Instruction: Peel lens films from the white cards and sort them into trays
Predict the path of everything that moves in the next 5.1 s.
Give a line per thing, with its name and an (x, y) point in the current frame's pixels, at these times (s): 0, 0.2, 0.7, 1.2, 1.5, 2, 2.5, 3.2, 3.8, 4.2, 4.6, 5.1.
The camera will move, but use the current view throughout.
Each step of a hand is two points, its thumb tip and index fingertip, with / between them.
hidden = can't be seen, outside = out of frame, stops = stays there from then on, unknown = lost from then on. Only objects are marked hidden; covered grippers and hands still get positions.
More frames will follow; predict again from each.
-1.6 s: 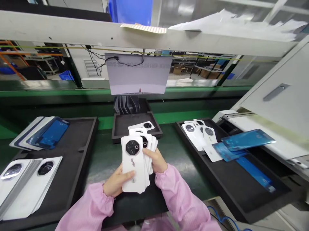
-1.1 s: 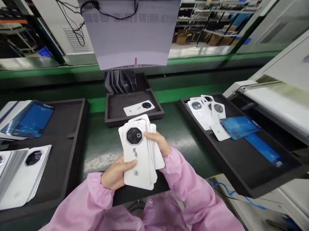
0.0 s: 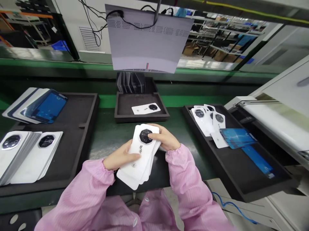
stack of white phone back cards: (141, 155) (137, 144) (119, 146) (130, 143) (141, 149) (143, 148) (146, 158) (145, 148) (145, 149) (143, 155) (136, 146) (119, 144)
left hand: (141, 154)/(144, 140) (125, 145)/(135, 131) (129, 154)/(122, 131) (138, 154)/(140, 139) (141, 164)/(150, 157) (147, 164)/(150, 157) (145, 178)/(157, 167) (147, 163)/(157, 156) (146, 166)/(156, 159) (141, 167)/(153, 165) (128, 161)/(138, 132) (129, 156)/(123, 134)
right hand: (149, 134)/(146, 125) (149, 127)/(147, 124) (129, 168)/(135, 126) (131, 160)/(133, 127) (139, 138)/(140, 133) (146, 138)/(147, 134) (158, 150)/(138, 137) (158, 134)/(148, 126) (165, 131)/(150, 121) (157, 134)/(141, 122) (149, 143)/(155, 128) (137, 170)/(147, 138)

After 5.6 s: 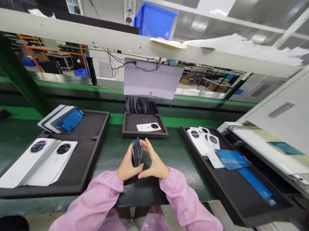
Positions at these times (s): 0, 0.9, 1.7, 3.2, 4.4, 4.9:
stack of white phone back cards: (137, 152) (149, 156) (143, 145) (139, 141) (138, 146) (141, 146)
left hand: (144, 164)/(137, 142) (145, 163)/(155, 161) (141, 153)/(142, 148) (133, 144)/(131, 138) (133, 145)/(136, 141) (142, 154)/(143, 146)
right hand: (138, 179)/(145, 139) (151, 150)/(145, 140) (147, 148)/(146, 143) (151, 143)/(150, 139) (145, 148)/(143, 143) (145, 148)/(144, 140)

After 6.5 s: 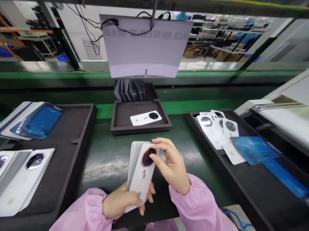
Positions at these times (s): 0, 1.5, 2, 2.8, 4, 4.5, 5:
stack of white phone back cards: (140, 175) (137, 174) (136, 174) (137, 175) (142, 168) (142, 169) (136, 173)
white card with black lens: (142, 176) (139, 176) (138, 176) (178, 139) (152, 174) (152, 174) hidden
white card with black lens: hidden hidden hidden (139, 175) (146, 170) (146, 170) (138, 173)
left hand: (141, 205)/(155, 193) (130, 207)/(152, 198) (130, 205)/(152, 200) (133, 207)/(157, 194) (138, 201)/(151, 187) (139, 200)/(150, 187) (134, 196)/(152, 192)
right hand: (153, 155)/(153, 149) (147, 196)/(145, 194) (149, 191)/(143, 186) (190, 130)/(194, 127) (154, 151)/(158, 145) (154, 152)/(158, 152) (146, 186)/(139, 179)

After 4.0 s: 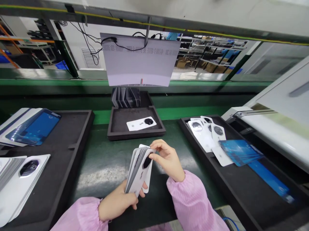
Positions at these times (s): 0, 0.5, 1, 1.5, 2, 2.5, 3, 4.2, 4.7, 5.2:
stack of white phone back cards: (138, 171) (138, 172) (132, 175) (132, 174) (130, 177) (131, 177) (138, 177) stops
white card with black lens: (141, 173) (142, 173) (134, 175) (135, 175) (172, 145) hidden hidden hidden hidden hidden
white card with black lens: hidden hidden hidden hidden (133, 176) (134, 176) (141, 179) stops
left hand: (134, 204)/(146, 190) (135, 203)/(146, 190) (130, 198)/(147, 194) (135, 194)/(149, 189) (125, 205)/(149, 196) (128, 176)/(149, 191) (141, 186)/(153, 191) (131, 179)/(150, 196) (133, 180)/(155, 199) (133, 181)/(155, 192)
right hand: (149, 154)/(152, 148) (149, 155)/(153, 155) (142, 186)/(135, 179) (144, 168)/(141, 162) (183, 134)/(183, 134) (152, 152)/(152, 147) (152, 155)/(154, 155) (148, 195)/(144, 190) (152, 190)/(144, 184) (143, 170)/(153, 142)

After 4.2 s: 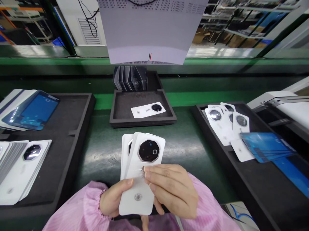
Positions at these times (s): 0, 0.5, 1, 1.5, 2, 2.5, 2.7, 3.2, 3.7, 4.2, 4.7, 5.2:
stack of white phone back cards: (140, 173) (139, 173) (140, 174) (137, 176) (123, 174) (140, 173) (142, 172) (137, 173) (140, 174) stops
white card with black lens: (142, 174) (141, 173) (143, 174) (188, 139) (157, 160) (155, 174) (155, 174) hidden hidden hidden hidden hidden
white card with black lens: hidden hidden hidden (140, 177) (126, 173) (143, 175) (145, 174) (141, 174) stops
left hand: (134, 176)/(157, 196) (136, 177)/(162, 199) (137, 178)/(163, 191) (138, 188)/(164, 202) (119, 174)/(152, 193) (145, 182)/(157, 182) (146, 184)/(154, 181) (139, 181)/(158, 193) (143, 188)/(160, 191) (145, 189)/(160, 182) (142, 189)/(159, 185) (141, 188)/(162, 188)
right hand: (155, 199)/(150, 192) (160, 193)/(150, 184) (149, 166)/(163, 134) (207, 129)/(208, 127) (156, 140)/(157, 137) (157, 149)/(159, 145) (158, 149)/(161, 146) (153, 179)/(146, 175) (163, 166)/(157, 166) (157, 158)/(156, 145) (154, 156)/(160, 147) (167, 163)/(174, 142)

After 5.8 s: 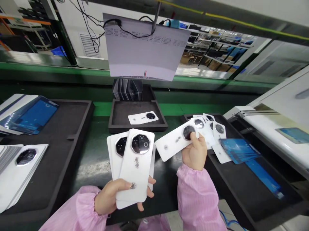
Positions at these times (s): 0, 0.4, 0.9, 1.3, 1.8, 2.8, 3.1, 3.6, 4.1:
stack of white phone back cards: (131, 169) (129, 171) (139, 174) (142, 171) (138, 169) (138, 170) (138, 171) (138, 174) (133, 172)
white card with black lens: (177, 140) (152, 164) (151, 153) (150, 141) hidden hidden hidden hidden hidden
white card with black lens: (136, 167) (134, 169) (143, 174) (148, 172) (142, 172) (142, 172) (142, 173) (183, 140) (151, 169)
left hand: (133, 184)/(151, 180) (132, 190)/(151, 183) (141, 188)/(152, 184) (145, 189)/(152, 186) (138, 188)/(153, 192) (138, 187)/(154, 196) (138, 189)/(155, 190) (139, 195)/(157, 191) (134, 179)/(152, 183)
right hand: (193, 132)/(194, 131) (147, 150)/(146, 145) (168, 146)/(168, 143) (157, 151)/(161, 151) (154, 175)/(150, 172) (154, 168)/(148, 165) (151, 170)/(147, 168) (197, 135)/(197, 134) (157, 142)/(157, 138)

